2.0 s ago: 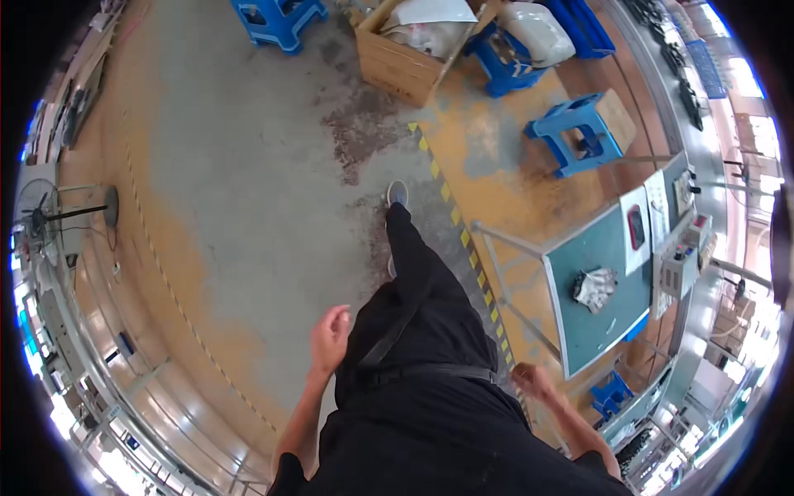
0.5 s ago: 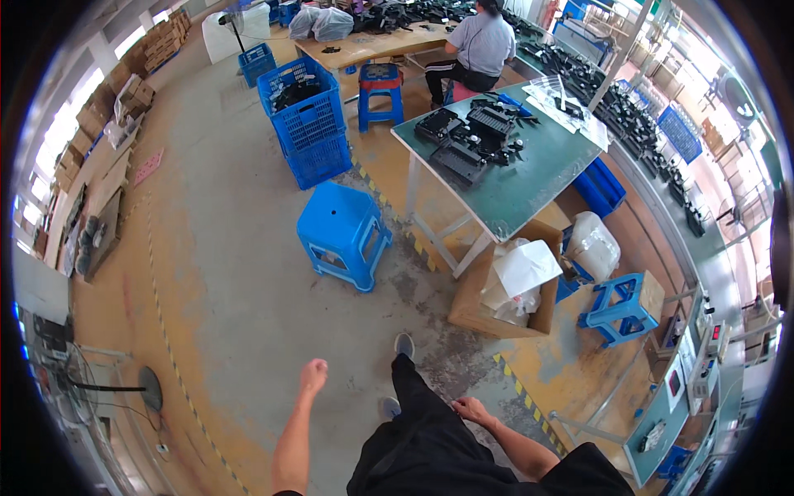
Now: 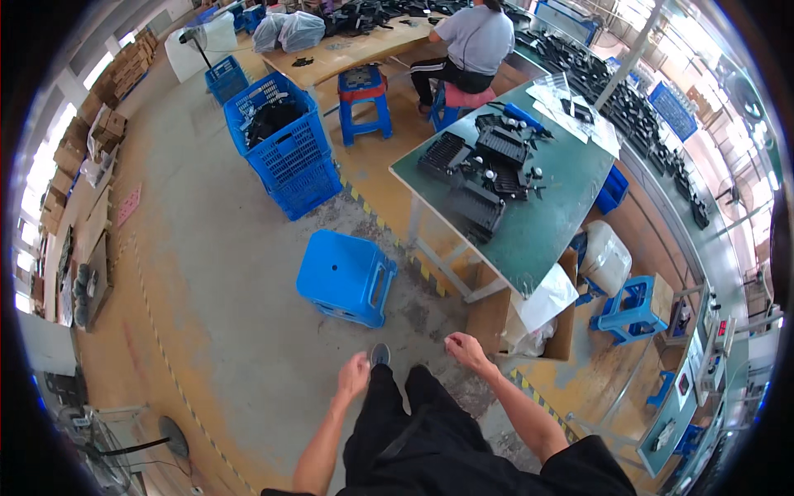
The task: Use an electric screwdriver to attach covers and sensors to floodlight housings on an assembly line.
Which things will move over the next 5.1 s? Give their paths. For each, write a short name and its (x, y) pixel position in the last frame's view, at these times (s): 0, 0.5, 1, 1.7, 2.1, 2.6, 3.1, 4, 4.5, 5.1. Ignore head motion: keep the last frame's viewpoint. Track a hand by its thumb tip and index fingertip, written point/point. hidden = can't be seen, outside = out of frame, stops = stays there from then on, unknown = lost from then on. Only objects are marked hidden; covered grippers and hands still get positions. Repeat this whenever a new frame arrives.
black floodlight with motion sensor: (444, 154) (444, 154) (453, 154) (456, 110) (456, 100) (452, 89) (465, 88) (474, 90) (442, 99) (432, 142)
left hand: (370, 362)/(367, 354) (432, 163)/(417, 152) (458, 175)/(443, 136) (448, 93)/(461, 106) (451, 84)/(459, 97) (476, 109)/(430, 61) (480, 113)/(443, 60) (483, 109)/(450, 66) (444, 102)/(440, 107) (434, 147)/(423, 134)
right hand: (449, 343)/(451, 346) (474, 280)/(468, 285) (480, 209)/(473, 214) (461, 130)/(472, 112) (463, 121)/(479, 100) (492, 133)/(492, 127) (502, 123)/(495, 125) (505, 131)/(497, 132) (464, 178)/(470, 170) (445, 220)/(456, 187)

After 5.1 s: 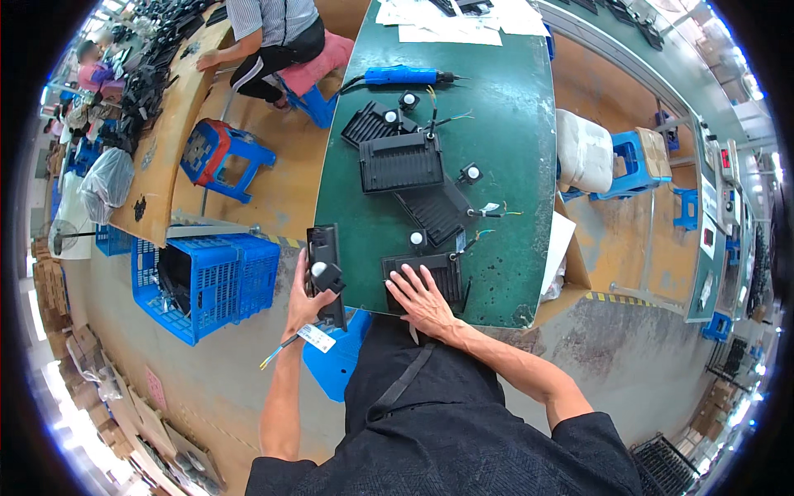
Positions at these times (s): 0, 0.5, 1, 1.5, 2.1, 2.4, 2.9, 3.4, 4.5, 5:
black floodlight with motion sensor: (325, 273) (372, 256) (380, 249) (372, 244) (372, 244) (372, 244) (372, 244) (372, 244) (326, 252) (328, 256)
black floodlight with motion sensor: (422, 281) (471, 287) (492, 271) stops
blue corded electric screwdriver: (406, 77) (406, 77) (406, 77) (407, 72) (302, 68) (162, 170) (309, 225) (491, 213) (512, 257) (462, 329)
left hand: (334, 291)/(305, 250) (368, 294)/(352, 236) (358, 273)/(388, 225) (392, 88)/(400, 66) (299, 92)/(286, 84) (184, 168)/(178, 171) (339, 254)/(311, 242) (366, 271)/(363, 258) (357, 263)/(358, 222) (341, 233)/(335, 206)
right hand: (405, 318)/(390, 282) (458, 322)/(444, 290) (482, 305)/(467, 278) (456, 307)/(457, 278) (452, 294)/(461, 265) (413, 262)/(416, 227) (332, 291)/(337, 220) (491, 218)/(487, 198) (508, 281)/(533, 217) (433, 360)/(486, 329)

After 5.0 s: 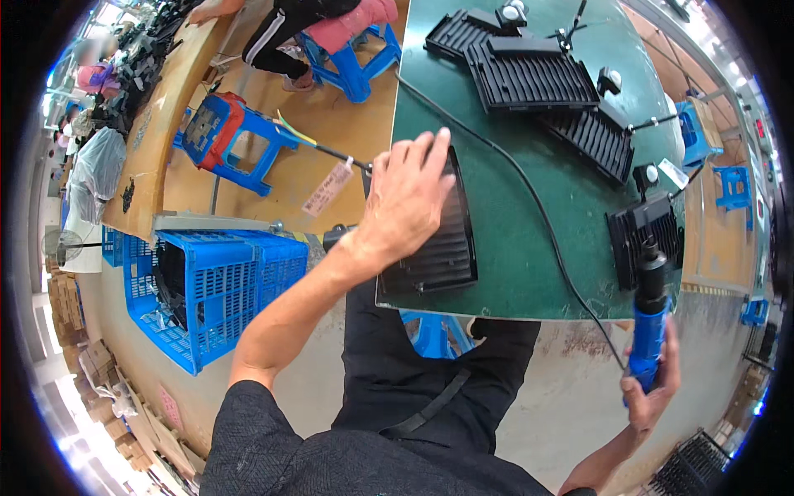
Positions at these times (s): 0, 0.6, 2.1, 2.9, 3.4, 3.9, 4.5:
black floodlight with motion sensor: (424, 223) (439, 216) (436, 217) (434, 222) (436, 224) (437, 222) (444, 219)
blue corded electric screwdriver: (648, 325) (472, 382) (460, 380) (468, 380) (478, 373) (473, 376) (473, 379)
left hand: (446, 182)/(435, 133) (470, 169)/(441, 130) (468, 164)/(443, 127) (463, 169)/(437, 135) (466, 173)/(439, 138) stops
right hand: (629, 383)/(672, 319) (459, 429)/(482, 375) (443, 424)/(477, 369) (449, 425)/(490, 362) (468, 410)/(491, 354) (459, 413)/(490, 350) (456, 421)/(489, 349)

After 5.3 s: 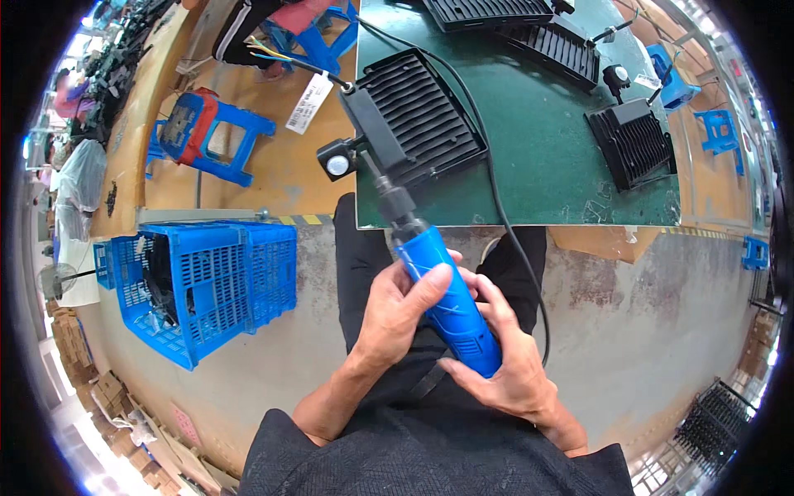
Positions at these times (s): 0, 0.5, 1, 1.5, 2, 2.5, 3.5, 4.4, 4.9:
black floodlight with motion sensor: (413, 118) (413, 118) (413, 118) (404, 131) (406, 137) (410, 137) (414, 143) (413, 151) (427, 153)
blue corded electric screwdriver: (437, 285) (417, 303) (487, 284) (480, 301) (476, 307) (483, 305) (495, 321) (494, 306) (504, 341)
left hand: (445, 276)/(453, 256) (407, 299)/(428, 267) (485, 282)/(466, 272) (447, 84)/(409, 53) (439, 73)/(397, 53) (437, 68)/(398, 54) (436, 78)/(400, 59) (466, 137)/(430, 96) (471, 140)/(442, 100)
right hand: (443, 365)/(480, 284) (440, 373)/(484, 340) (473, 337)/(514, 282) (498, 348)/(494, 300) (497, 350)/(491, 306) (502, 349)/(496, 306) (498, 374)/(502, 322) (484, 347)/(503, 297) (476, 355)/(496, 329)

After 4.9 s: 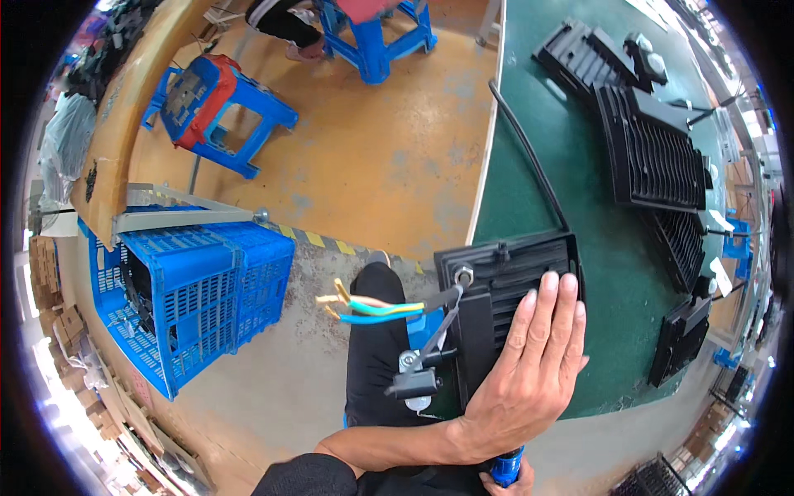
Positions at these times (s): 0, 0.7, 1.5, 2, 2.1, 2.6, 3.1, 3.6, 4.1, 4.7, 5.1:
blue corded electric screwdriver: (505, 466) (500, 468) (490, 460) (498, 466) (500, 465) (504, 464) (510, 465) (507, 466) (501, 468) (491, 473) (489, 471)
left hand: (578, 363)/(574, 305) (570, 378)/(574, 327) (570, 339)/(579, 286) (586, 306)/(571, 252) (587, 304)/(573, 251) (595, 319)/(599, 271) (504, 476)/(502, 442) (508, 479)/(518, 436) (504, 472)/(512, 427) (491, 471)/(502, 428) (491, 471)/(500, 434)
right hand: (479, 475)/(500, 452) (475, 472)/(497, 452) (467, 484)/(496, 455) outside/(500, 462) outside/(507, 459) outside/(514, 459) (481, 495)/(517, 457) (527, 492)/(517, 478) outside/(514, 482) outside outside/(510, 493)

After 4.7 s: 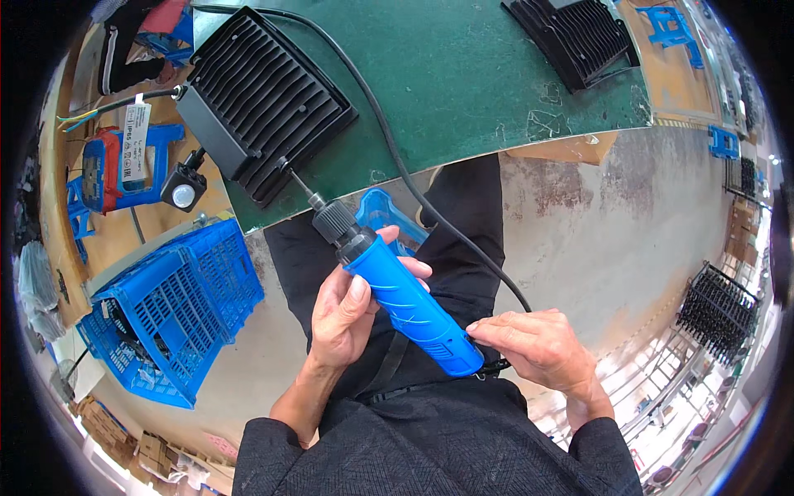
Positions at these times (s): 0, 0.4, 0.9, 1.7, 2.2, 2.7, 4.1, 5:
black floodlight with motion sensor: (266, 105) (266, 105) (266, 105) (276, 92) (285, 91) (280, 97) stops
blue corded electric screwdriver: (403, 298) (396, 295) (393, 281) (408, 278) (445, 256) (459, 262) (432, 279) (458, 275)
left hand: (358, 279)/(389, 232) (356, 278)/(386, 239) (366, 265)/(378, 232) (269, 22)/(215, 9) (274, 29)/(212, 21) (267, 36)/(206, 29) (274, 31)/(212, 20) (278, 38)/(212, 22)
right hand: (489, 348)/(476, 333) (477, 350)/(468, 327) (437, 374)/(431, 295) (416, 354)/(430, 261) (459, 318)/(456, 243) (485, 363)/(485, 247) (453, 359)/(445, 257) (473, 351)/(472, 256)

